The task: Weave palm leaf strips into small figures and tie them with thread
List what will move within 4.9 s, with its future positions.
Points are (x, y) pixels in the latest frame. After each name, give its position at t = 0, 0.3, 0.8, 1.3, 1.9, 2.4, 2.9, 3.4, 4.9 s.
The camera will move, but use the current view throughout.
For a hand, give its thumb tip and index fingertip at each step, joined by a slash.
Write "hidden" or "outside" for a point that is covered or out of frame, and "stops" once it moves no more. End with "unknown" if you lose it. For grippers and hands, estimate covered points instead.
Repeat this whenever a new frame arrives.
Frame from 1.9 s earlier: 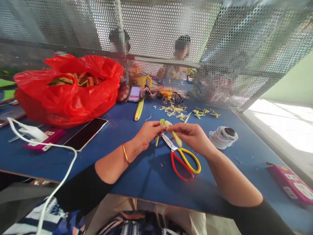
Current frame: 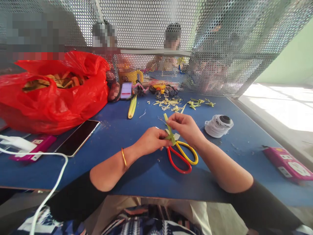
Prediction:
woven green palm leaf strips: (171, 135) (171, 136) (162, 124) (158, 120) (156, 118) (155, 118) (157, 119) (156, 118) (170, 140)
left hand: (173, 144)/(169, 148) (177, 145)/(171, 149) (172, 130)/(168, 132) (164, 122)/(162, 125) (162, 119)/(164, 122) (158, 118)/(160, 120) (159, 117)/(159, 122) (158, 118)/(156, 122) (175, 137)/(175, 146)
right hand: (165, 122)/(170, 126) (172, 111)/(174, 117) (167, 121)/(168, 126) (164, 127)/(159, 126) (154, 136)/(155, 139) (149, 150)/(150, 149) (156, 127)/(157, 130) (161, 124)/(163, 132) (163, 121)/(166, 127)

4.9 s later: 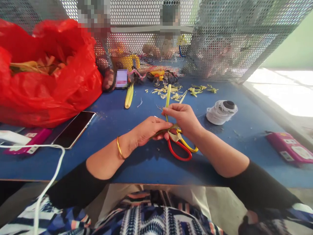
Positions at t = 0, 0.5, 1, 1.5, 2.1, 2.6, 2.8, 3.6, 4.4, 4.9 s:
woven green palm leaf strips: (170, 128) (163, 117) (154, 103) (154, 105) (154, 106) (163, 116) (164, 118) (165, 121) (155, 105) (155, 105)
left hand: (176, 124)/(176, 134) (170, 111)/(168, 122) (160, 105)/(163, 103) (161, 109)/(165, 106) (158, 106)/(161, 108) (167, 114)/(168, 121) (170, 117)/(168, 124) (175, 126)/(174, 134) (156, 104)/(161, 106) (160, 110)/(165, 105)
right hand: (162, 108)/(166, 114) (164, 108)/(163, 112) (162, 109)/(164, 117) (156, 118)/(160, 130) (158, 114)/(162, 121) (162, 107)/(167, 115) (163, 105)/(168, 115) (162, 110)/(164, 116) (166, 107)/(166, 114) (158, 122)/(162, 128)

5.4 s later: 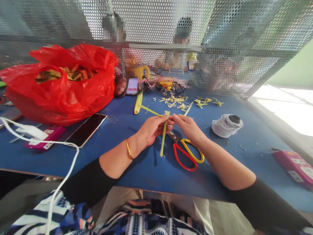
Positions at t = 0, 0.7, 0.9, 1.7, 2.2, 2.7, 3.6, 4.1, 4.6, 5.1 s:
woven green palm leaf strips: (166, 116) (170, 117) (169, 118) (169, 116) (169, 119) (167, 124) (168, 124) (161, 115) (168, 119) (170, 120)
left hand: (168, 118)/(172, 119) (171, 117)/(176, 122) (171, 124)/(174, 119) (168, 117)/(171, 117) (174, 116)/(173, 120) (172, 123)/(171, 125) (172, 122)/(174, 126) (162, 114)/(167, 113) (168, 117)/(173, 117) (169, 117)/(172, 117)
right hand: (171, 114)/(170, 124) (171, 115)/(169, 121) (169, 119)/(169, 117) (170, 119)/(173, 118) (168, 124)/(172, 128) (168, 130)/(178, 134) (173, 121)/(176, 126) (165, 128)/(162, 126) (177, 117)/(175, 120) (175, 114)/(174, 120)

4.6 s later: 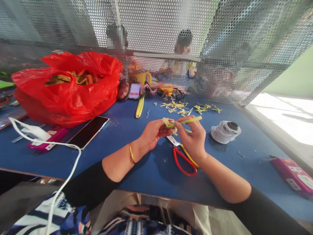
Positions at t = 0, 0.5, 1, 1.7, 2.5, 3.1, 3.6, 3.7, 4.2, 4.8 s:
left hand: (169, 121)/(174, 121) (169, 122)/(173, 122) (169, 126)/(173, 127) (175, 131)/(176, 127) (172, 123)/(169, 123) (178, 133)/(175, 133) (175, 130)/(172, 127) (174, 129)/(171, 128) (173, 128)/(173, 130) (176, 129)/(172, 129)
right hand: (177, 122)/(176, 125) (175, 119)/(174, 124) (175, 119)/(176, 125) (173, 118)/(179, 126) (171, 131)/(164, 131) (173, 126)/(176, 131) (180, 129)/(178, 126) (182, 127)/(179, 125) (179, 122)/(180, 125) (176, 124)/(180, 127)

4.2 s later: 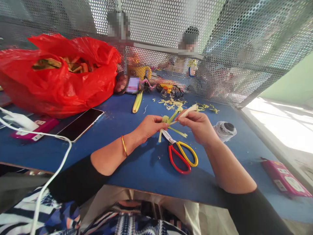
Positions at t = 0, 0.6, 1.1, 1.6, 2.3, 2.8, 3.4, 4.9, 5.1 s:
woven green palm leaf strips: (167, 122) (167, 123) (168, 123) (170, 124) (169, 124) (177, 134) (167, 117) (161, 121) (164, 123)
left hand: (170, 126)/(169, 127) (173, 127)/(169, 126) (170, 128)/(170, 126) (171, 130)/(171, 128) (169, 129)/(169, 131) (175, 141)/(171, 145) (174, 120)/(170, 121) (167, 119)/(165, 120) (170, 122)/(167, 123)
right hand: (177, 119)/(178, 122) (174, 122)/(177, 125) (170, 126)/(174, 129) (168, 126)/(174, 130) (171, 123)/(169, 124) (183, 109)/(184, 118) (184, 113)/(183, 121) (178, 114)/(180, 118) (185, 109)/(186, 111)

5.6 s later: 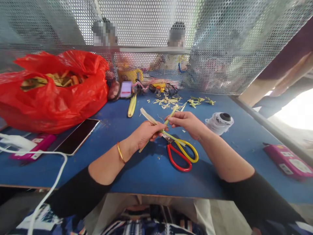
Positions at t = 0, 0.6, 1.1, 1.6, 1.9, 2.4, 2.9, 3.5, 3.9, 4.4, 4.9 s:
woven green palm leaf strips: (163, 128) (161, 131) (167, 132) (166, 128) (159, 114) (159, 115) (158, 118) (165, 128) (165, 130) (167, 136) (166, 129)
left hand: (168, 126)/(167, 131) (170, 137)/(164, 141) (180, 139)/(167, 148) (174, 124)/(172, 134) (167, 118)/(166, 115) (165, 117)/(165, 115) (166, 117)/(162, 121) (170, 124)/(169, 132) (170, 130)/(169, 135) (173, 137)/(165, 144) (173, 126)/(172, 135)
right hand: (165, 119)/(167, 122) (157, 127)/(159, 129) (162, 120)/(164, 124) (170, 114)/(171, 115) (159, 125)/(160, 130) (159, 128)/(162, 135) (164, 123)/(168, 130) (165, 115)/(168, 121) (169, 112)/(170, 118) (160, 124)/(164, 132) (173, 109)/(170, 110)

